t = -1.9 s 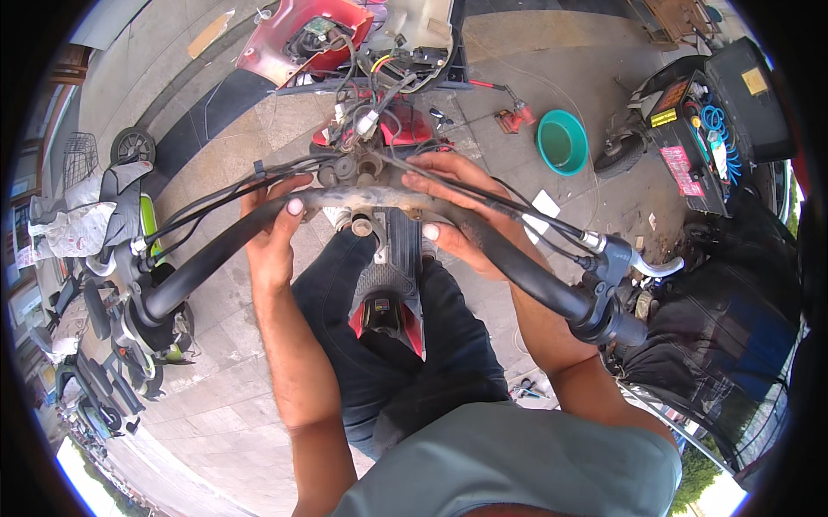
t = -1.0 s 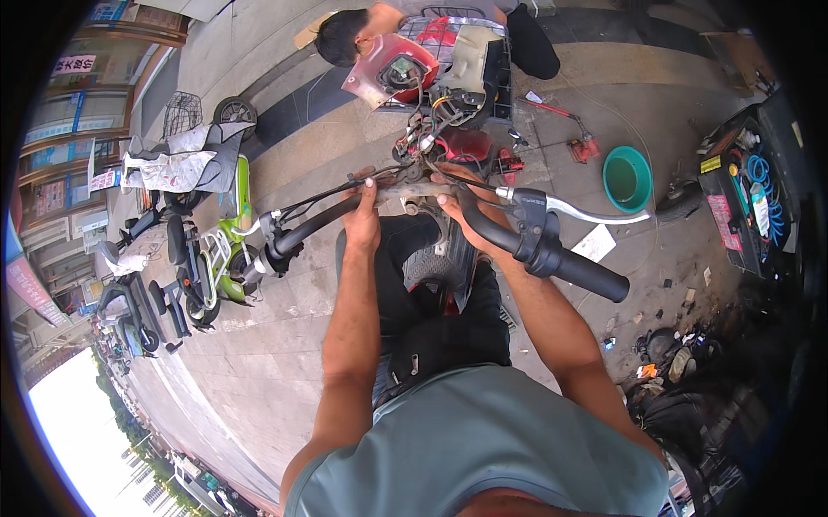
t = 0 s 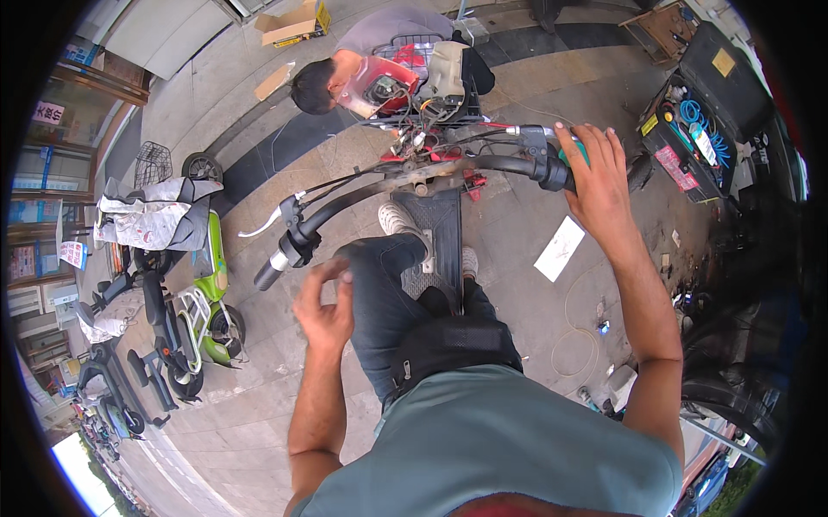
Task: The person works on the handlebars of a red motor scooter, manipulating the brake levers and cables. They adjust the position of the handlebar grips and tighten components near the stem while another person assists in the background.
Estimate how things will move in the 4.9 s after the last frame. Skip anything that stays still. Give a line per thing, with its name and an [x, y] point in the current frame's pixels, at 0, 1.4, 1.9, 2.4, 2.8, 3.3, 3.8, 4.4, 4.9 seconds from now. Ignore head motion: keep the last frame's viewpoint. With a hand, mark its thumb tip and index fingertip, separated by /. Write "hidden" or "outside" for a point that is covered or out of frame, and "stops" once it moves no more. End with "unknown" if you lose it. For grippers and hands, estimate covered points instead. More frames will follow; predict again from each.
left hand: [343, 272]/[335, 261] [296, 236]/[265, 210] [294, 235]/[265, 202] [283, 245]/[263, 206] [281, 249]/[262, 209] [279, 240]/[260, 201] [278, 244]/[262, 201] [270, 244]/[230, 227] [323, 240]/[354, 218]
right hand: [578, 180]/[560, 123] [488, 135]/[480, 109] [443, 116]/[427, 53] [563, 152]/[569, 130] [557, 210]/[555, 130] [571, 209]/[568, 142] [572, 210]/[568, 143] [579, 224]/[585, 166] [575, 224]/[578, 164]

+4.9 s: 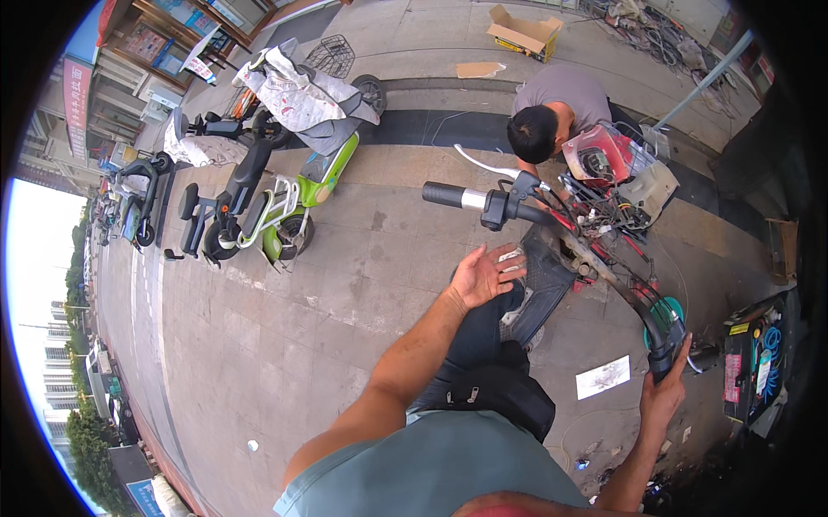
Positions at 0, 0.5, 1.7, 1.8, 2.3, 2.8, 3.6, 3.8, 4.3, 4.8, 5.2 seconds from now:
black scooter handlebar with brake levers: [589, 256] [595, 250] [597, 260] [597, 261] [591, 256] [591, 256] [592, 256] [591, 255] [591, 256] [573, 257] [570, 263]
left hand: [486, 241]/[517, 244] [479, 234]/[515, 237] [472, 233]/[509, 237] [474, 236]/[511, 238] [527, 279]/[543, 279] [568, 321]/[586, 338] [461, 204]/[482, 173] [456, 193]/[474, 172] [464, 197]/[484, 177] [557, 255]/[556, 249] [570, 243]/[564, 244]
right hand: [658, 377]/[694, 338] [660, 378]/[692, 343] [653, 384]/[695, 345] [653, 384]/[694, 345] [589, 380]/[619, 350] [556, 365]/[573, 331] [647, 383]/[672, 361] [647, 382]/[668, 364] [645, 384]/[664, 371] [647, 388]/[663, 376] [648, 394]/[665, 379]

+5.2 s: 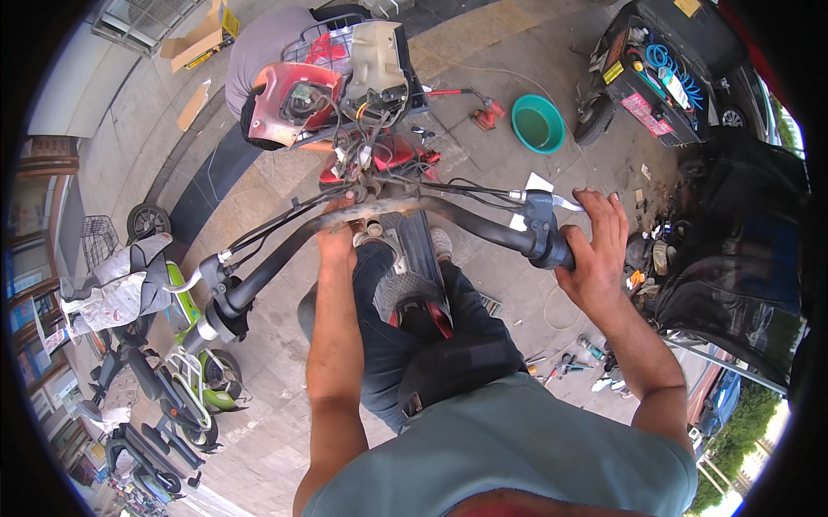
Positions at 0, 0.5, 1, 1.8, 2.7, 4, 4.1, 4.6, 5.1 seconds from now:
black scooter handlebar with brake levers: [373, 208] [377, 207] [382, 201] [394, 199] [389, 199] [375, 201] [380, 199] [374, 199] [366, 196]
left hand: [352, 196]/[351, 199] [343, 197]/[348, 195] [351, 191]/[359, 197] [367, 182]/[350, 179] [351, 200]/[329, 185] [290, 228]/[291, 228] [295, 224]/[296, 224] stops
right hand: [568, 258]/[571, 235] [570, 258]/[572, 231] [571, 252]/[572, 226] [574, 246]/[576, 223] [569, 244]/[572, 222] [530, 261]/[542, 234] [531, 261]/[544, 235] stops

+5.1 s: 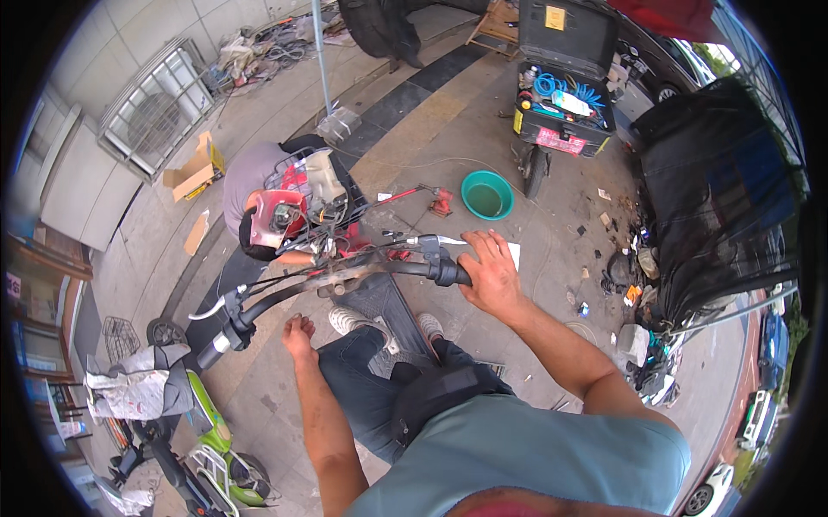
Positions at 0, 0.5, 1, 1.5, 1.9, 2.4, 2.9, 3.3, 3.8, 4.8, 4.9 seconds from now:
left hand: [298, 314]/[299, 314] [316, 313]/[316, 311] [312, 311]/[313, 311] [310, 313]/[311, 314] [309, 320]/[310, 319] [318, 322]/[316, 321] stops

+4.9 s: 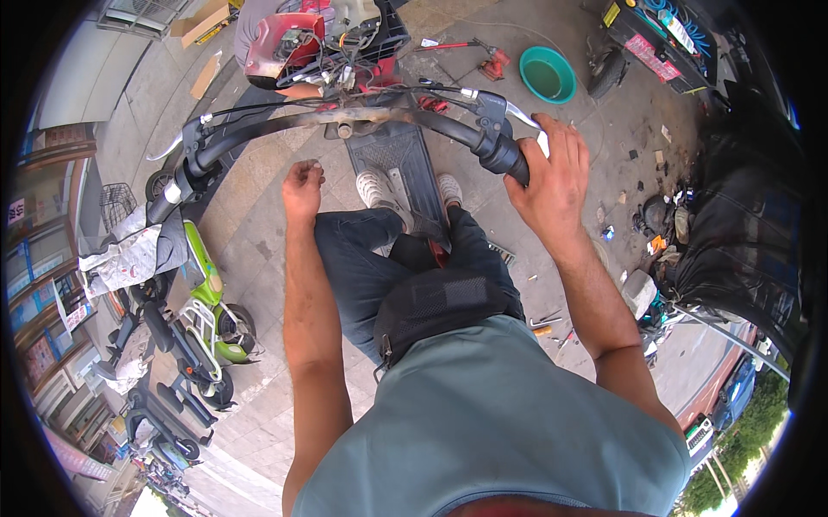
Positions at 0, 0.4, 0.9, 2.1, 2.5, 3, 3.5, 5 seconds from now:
black scooter handlebar with brake levers: [345, 115] [347, 116] [353, 115] [363, 114] [363, 114] [375, 113] [391, 110] [380, 124]
left hand: [317, 166]/[317, 166] [316, 174]/[314, 173] [323, 170]/[322, 170] [336, 166]/[332, 167] [329, 158]/[329, 159] [293, 128]/[317, 110] [330, 85]/[340, 98] [326, 103]/[338, 111]
right hand: [515, 176]/[524, 147] [517, 175]/[525, 147] [521, 175]/[528, 146] [462, 228]/[454, 145] [446, 210]/[452, 200] [437, 133]/[446, 102] [419, 108]/[420, 99] [416, 115]/[413, 105]

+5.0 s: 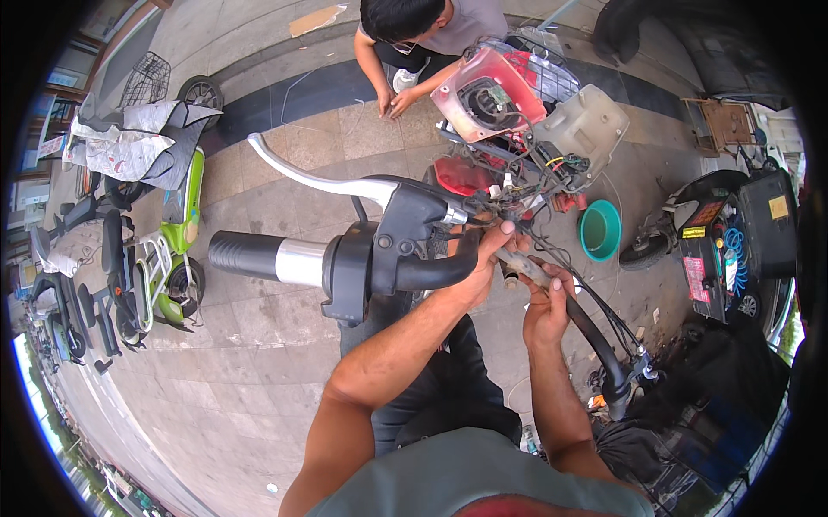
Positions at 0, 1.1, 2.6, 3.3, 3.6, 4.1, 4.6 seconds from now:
black scooter handlebar with brake levers: [515, 261] [515, 262] [513, 263] [509, 262] [510, 260] [515, 263] [530, 252]
left hand: [507, 224]/[508, 238] [509, 225]/[508, 235] [497, 224]/[497, 243] [459, 228]/[465, 257] [451, 235]/[464, 260] [464, 233]/[469, 257] [495, 220]/[501, 242]
right hand: [554, 282]/[551, 264] [574, 291]/[569, 263] [571, 296]/[566, 292] [572, 280]/[566, 289] [569, 264]/[570, 275] [577, 279]/[580, 291] [595, 267]/[591, 285]

